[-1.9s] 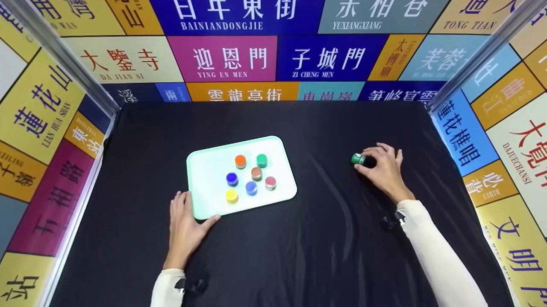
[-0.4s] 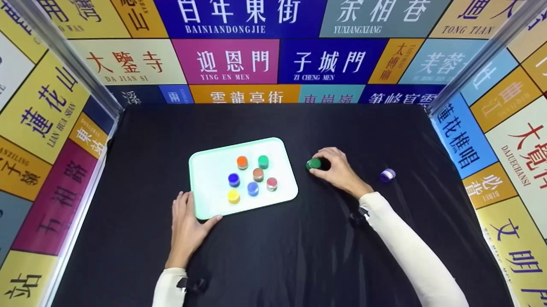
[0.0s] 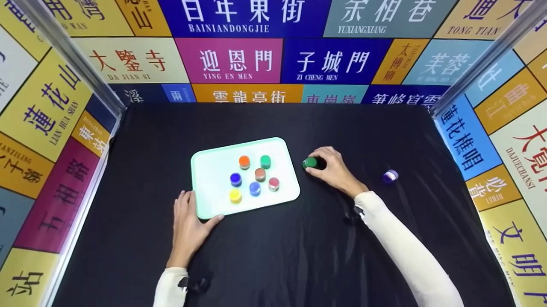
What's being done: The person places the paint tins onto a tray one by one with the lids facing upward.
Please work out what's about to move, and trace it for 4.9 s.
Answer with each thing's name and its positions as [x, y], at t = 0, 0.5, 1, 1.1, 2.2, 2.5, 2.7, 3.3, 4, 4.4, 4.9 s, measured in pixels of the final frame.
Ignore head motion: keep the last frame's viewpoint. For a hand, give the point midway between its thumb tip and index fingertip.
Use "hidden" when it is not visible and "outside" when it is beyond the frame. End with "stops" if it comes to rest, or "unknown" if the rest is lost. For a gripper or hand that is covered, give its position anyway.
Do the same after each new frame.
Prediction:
dark green paint tin: [310, 162] [298, 157] [288, 152] [286, 151] [271, 148] stops
right hand: [312, 161] [301, 155] [290, 149] [289, 149] [274, 145] [278, 145] [287, 146] [318, 155] [347, 165] [364, 167] [380, 169]

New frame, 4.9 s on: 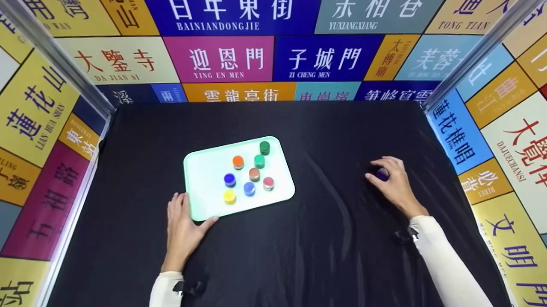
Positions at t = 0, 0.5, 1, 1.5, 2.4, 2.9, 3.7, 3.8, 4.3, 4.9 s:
purple paint tin: [382, 174] [384, 173] [386, 172] [385, 172] [377, 171] [364, 172] [344, 170] [342, 170] [329, 167] [307, 161]
right hand: [374, 165] [386, 168] [389, 169] [390, 169] [381, 168] [369, 169] [349, 167] [347, 167] [333, 163] [312, 159]

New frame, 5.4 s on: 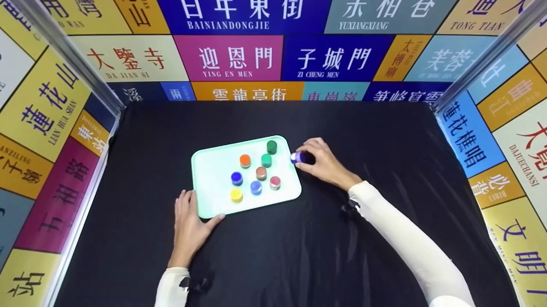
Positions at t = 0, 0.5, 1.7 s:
purple paint tin: [297, 158] [283, 157] [236, 163]
right hand: [302, 155] [288, 154] [241, 160]

